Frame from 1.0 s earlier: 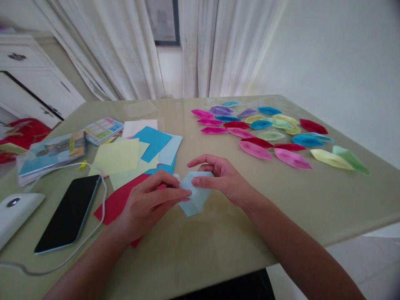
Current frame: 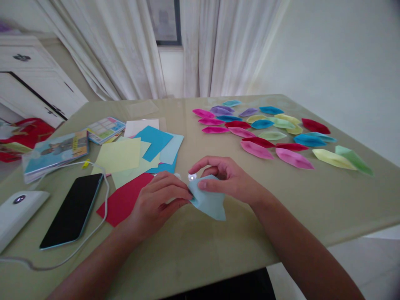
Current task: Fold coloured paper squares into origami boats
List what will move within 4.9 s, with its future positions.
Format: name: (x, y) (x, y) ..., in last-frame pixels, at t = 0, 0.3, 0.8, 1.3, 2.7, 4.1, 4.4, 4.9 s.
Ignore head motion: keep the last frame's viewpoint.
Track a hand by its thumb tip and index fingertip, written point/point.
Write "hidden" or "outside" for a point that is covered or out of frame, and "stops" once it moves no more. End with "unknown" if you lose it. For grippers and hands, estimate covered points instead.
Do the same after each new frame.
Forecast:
light blue folded paper: (208, 198) (204, 189) (201, 175) (202, 183) (204, 198) (202, 194) (201, 199) (201, 201)
left hand: (190, 196)/(193, 197) (182, 185)/(193, 186) (189, 188)/(191, 175) (190, 192)/(191, 175) (196, 195)/(191, 183) (192, 188)/(191, 180) (189, 184)/(189, 181) (191, 184)/(191, 182)
right hand: (196, 186)/(192, 174) (197, 186)/(202, 180) (191, 186)/(191, 185) (193, 182)/(194, 178) (193, 190)/(191, 186) (195, 188)/(190, 185) (199, 182)/(192, 181) (197, 176)/(195, 176)

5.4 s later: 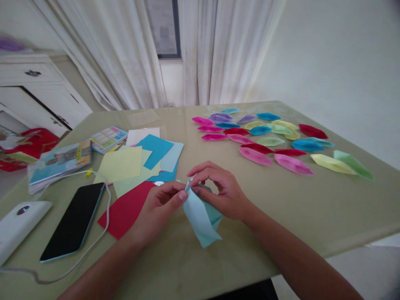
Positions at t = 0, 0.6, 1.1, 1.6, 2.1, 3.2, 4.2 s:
light blue folded paper: (202, 213) (202, 214) (199, 215) (197, 207) (189, 212) (184, 197) (186, 202)
left hand: (187, 190)/(192, 192) (191, 194)/(192, 191) (185, 190)/(186, 188) (186, 189)/(189, 192) (189, 194)/(185, 192) (189, 200)/(188, 190) (184, 195)/(184, 189)
right hand: (193, 188)/(190, 187) (193, 190)/(190, 183) (195, 190)/(197, 183) (193, 191)/(192, 182) (195, 188)/(188, 186) (190, 197)/(190, 196) (190, 194)/(188, 191)

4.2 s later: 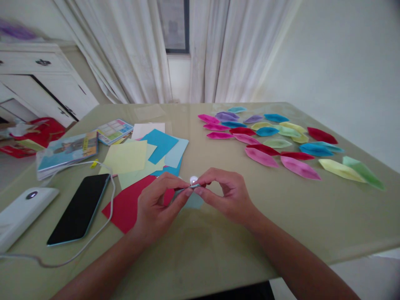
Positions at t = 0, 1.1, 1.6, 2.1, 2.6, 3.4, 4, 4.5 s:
light blue folded paper: (191, 198) (186, 201) (191, 194) (190, 200) (189, 211) (181, 183) (196, 171) (192, 173)
left hand: (188, 191)/(190, 186) (184, 186)/(187, 186) (188, 187)/(187, 189) (189, 187)/(190, 190) (194, 189)/(192, 196) (175, 170)/(169, 167) (175, 170)/(181, 177) (188, 180)/(182, 163)
right hand: (196, 191)/(194, 187) (194, 190)/(187, 189) (201, 187)/(195, 187) (202, 186)/(197, 190) (200, 181)/(198, 188) (191, 191)/(191, 184) (204, 170)/(207, 158) (199, 176)/(204, 163)

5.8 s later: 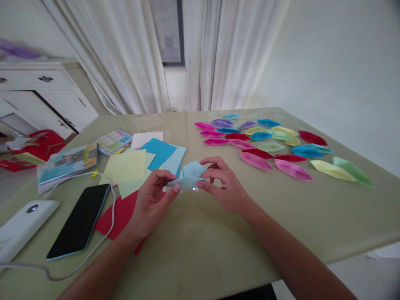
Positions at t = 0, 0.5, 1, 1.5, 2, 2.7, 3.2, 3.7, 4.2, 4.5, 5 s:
light blue folded paper: (189, 176) (184, 196) (184, 201) (185, 205) (185, 208) (190, 212) (189, 220) (187, 206) (197, 216) (201, 213) (210, 222)
left hand: (179, 184)/(176, 179) (186, 191)/(186, 188) (183, 191)/(182, 193) (185, 192)/(184, 195) (187, 200)/(188, 198) (185, 211)/(184, 208) (189, 220)/(194, 202) (183, 199)/(186, 200) (186, 213)/(190, 205) (188, 218)/(192, 206) (195, 227)/(200, 215)
right hand: (196, 185)/(196, 184) (196, 190)/(194, 190) (195, 194)/(196, 194) (196, 204)/(195, 203) (195, 201)/(196, 198) (198, 204)/(203, 206) (195, 210)/(200, 210) (199, 188)/(194, 178) (199, 192)/(201, 193) (201, 195)/(205, 195) (198, 202)/(201, 200)

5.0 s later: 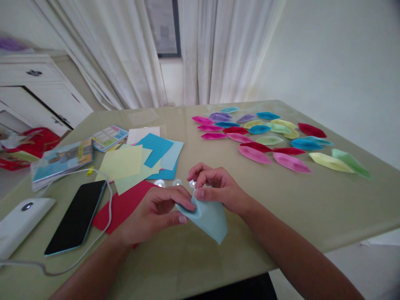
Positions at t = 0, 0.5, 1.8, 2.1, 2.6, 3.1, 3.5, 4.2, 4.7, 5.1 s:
light blue folded paper: (206, 217) (203, 219) (195, 214) (193, 209) (195, 201) (196, 192) (198, 195) (195, 199) (193, 200) (200, 202)
left hand: (191, 221)/(195, 209) (192, 232)/(193, 214) (188, 215)/(187, 212) (191, 210)/(188, 202) (190, 197)/(182, 187) (192, 197)/(195, 180) (191, 190)/(189, 184) (187, 188)/(183, 188) (186, 187)/(182, 181) (189, 190)/(192, 188)
right hand: (194, 196)/(197, 195) (192, 199)/(196, 198) (193, 200)/(197, 199) (190, 202)/(196, 197) (189, 194)/(195, 191) (189, 185)/(191, 186) (189, 185)/(194, 175) (188, 187)/(190, 183) (193, 181)/(196, 181) (189, 189)/(190, 187)

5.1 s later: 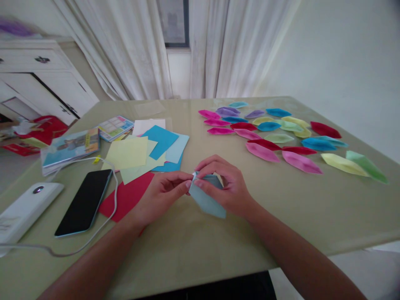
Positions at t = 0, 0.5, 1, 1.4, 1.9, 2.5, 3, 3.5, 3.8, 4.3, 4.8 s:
light blue folded paper: (207, 197) (205, 199) (209, 205) (205, 207) (204, 207) (204, 207) (205, 207) (198, 191) (196, 191) (196, 192) (201, 182)
left hand: (196, 184)/(198, 182) (196, 186)/(196, 183) (197, 186)/(197, 183) (194, 183)/(194, 183) (194, 182)/(193, 185) (194, 183)/(195, 186) (195, 184)/(191, 190) (188, 171)/(181, 180) (188, 172)/(184, 174) (190, 175)/(191, 174) (187, 173)/(184, 175)
right hand: (196, 182)/(197, 181) (195, 186)/(196, 185) (195, 182)/(198, 179) (195, 180)/(199, 175) (195, 179)/(193, 179) (196, 181)/(193, 181) (197, 176)/(196, 180) (196, 172)/(199, 183) (195, 174)/(194, 182) (194, 178)/(190, 180) (198, 171)/(199, 175)

